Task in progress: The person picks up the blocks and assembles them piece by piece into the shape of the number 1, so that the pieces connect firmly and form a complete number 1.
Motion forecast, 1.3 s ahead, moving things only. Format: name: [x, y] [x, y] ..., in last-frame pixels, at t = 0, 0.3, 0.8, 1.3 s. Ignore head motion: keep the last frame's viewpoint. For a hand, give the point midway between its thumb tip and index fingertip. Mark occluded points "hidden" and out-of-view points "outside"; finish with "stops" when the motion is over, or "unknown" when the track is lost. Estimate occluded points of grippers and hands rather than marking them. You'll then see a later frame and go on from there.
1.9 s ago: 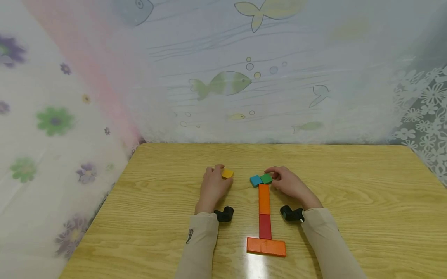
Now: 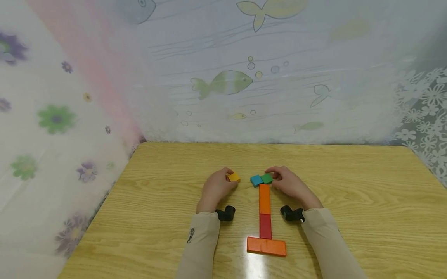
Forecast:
small yellow square block: [234, 177] [240, 179] [246, 183] [247, 184]
left hand: [234, 178] [240, 180] [246, 184] [247, 185]

